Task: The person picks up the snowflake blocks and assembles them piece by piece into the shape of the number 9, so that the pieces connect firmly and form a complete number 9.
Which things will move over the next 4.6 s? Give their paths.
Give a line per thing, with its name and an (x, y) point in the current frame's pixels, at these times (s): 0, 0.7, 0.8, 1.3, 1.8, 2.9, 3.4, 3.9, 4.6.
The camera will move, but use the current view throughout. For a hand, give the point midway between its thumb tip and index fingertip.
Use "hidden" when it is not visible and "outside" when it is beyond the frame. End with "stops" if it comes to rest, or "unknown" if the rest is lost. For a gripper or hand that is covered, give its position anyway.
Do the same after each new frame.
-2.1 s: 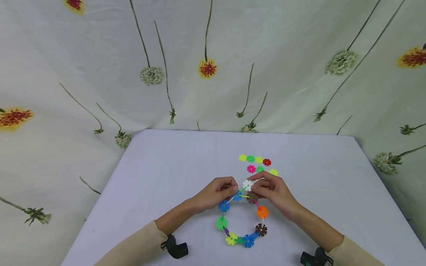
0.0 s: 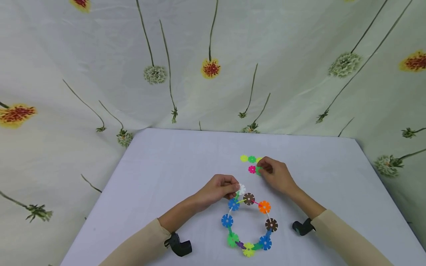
green snowflake block: (258, 170) (251, 175) (251, 176) (247, 181) (246, 182) (243, 181) (241, 182) stops
right hand: (250, 169) (245, 173) (244, 174) (240, 178) (240, 180) (243, 175) (246, 168) stops

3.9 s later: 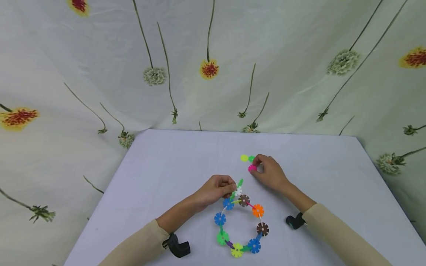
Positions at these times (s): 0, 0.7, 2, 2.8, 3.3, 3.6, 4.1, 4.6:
pink snowflake block: (252, 168) (253, 171) (245, 184) (242, 183) (239, 175) (244, 175) (243, 182) (243, 181)
right hand: (244, 168) (245, 168) (235, 179) (235, 174) (239, 194) (240, 195) (238, 203) (252, 182)

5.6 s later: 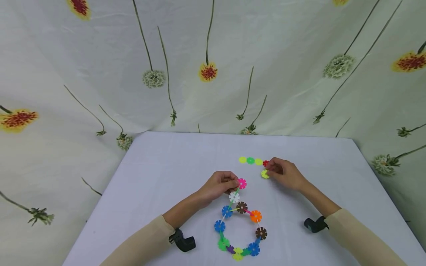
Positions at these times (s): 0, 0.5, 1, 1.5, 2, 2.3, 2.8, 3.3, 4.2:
yellow snowflake block: (265, 174) (252, 173) (246, 176) (247, 180) (249, 180) (249, 178) stops
right hand: (258, 171) (244, 170) (239, 174) (241, 177) (243, 179) (244, 174) (258, 163) (259, 163) (255, 164)

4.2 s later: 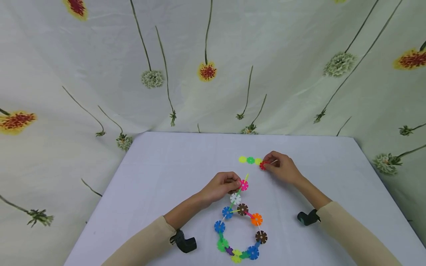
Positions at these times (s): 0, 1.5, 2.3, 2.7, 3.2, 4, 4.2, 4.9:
white snowflake block: (236, 199) (234, 199) (234, 200) (235, 199) (234, 202) (233, 201) (233, 201) (231, 206)
green snowflake block: (240, 192) (238, 193) (238, 193) (239, 193) (238, 195) (238, 196) (238, 195) (235, 200)
pink snowflake block: (244, 185) (242, 186) (243, 187) (243, 187) (244, 189) (243, 190) (243, 190) (239, 193)
yellow snowflake block: (246, 177) (245, 179) (246, 180) (247, 180) (248, 182) (247, 183) (247, 183) (243, 187)
red snowflake block: (264, 166) (251, 172) (251, 176) (250, 175) (252, 179) (251, 179) (251, 179) (248, 182)
right hand: (256, 164) (243, 170) (242, 173) stops

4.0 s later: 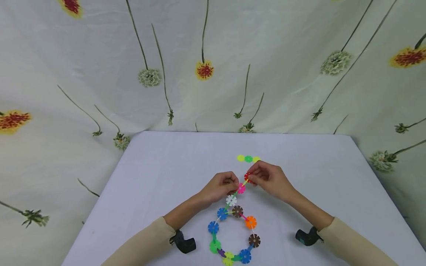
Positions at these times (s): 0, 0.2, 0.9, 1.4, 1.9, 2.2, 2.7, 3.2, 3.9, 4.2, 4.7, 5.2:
white snowflake block: (231, 200) (231, 200) (228, 205) (228, 205) stops
green snowflake block: (236, 194) (236, 194) (232, 199) (232, 199) stops
pink snowflake block: (241, 188) (241, 188) (237, 192) (236, 192) stops
yellow snowflake block: (245, 182) (245, 182) (241, 185) (240, 185) (239, 186) (240, 186) (239, 186) stops
yellow snowflake block: (256, 159) (256, 159) (256, 159) (256, 159) (256, 160) (256, 159) (256, 163) (254, 172) (250, 178) stops
right hand: (240, 177) (240, 176) (239, 175) (250, 163) (248, 160) (247, 160) (249, 161) (247, 172) (242, 178) (241, 180) (239, 180) (245, 167)

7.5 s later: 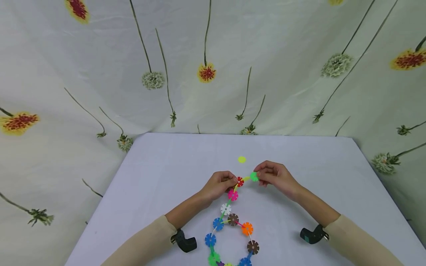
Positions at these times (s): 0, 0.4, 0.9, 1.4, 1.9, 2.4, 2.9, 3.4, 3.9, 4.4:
yellow snowflake block: (242, 160) (242, 160) (242, 160) (242, 160) (242, 160) (242, 160) (242, 160) (242, 160) (242, 160) (248, 165)
right hand: (248, 173) (246, 175) (246, 178) (245, 179) (243, 181) (244, 176) (240, 166) (233, 160) (233, 161) (241, 164)

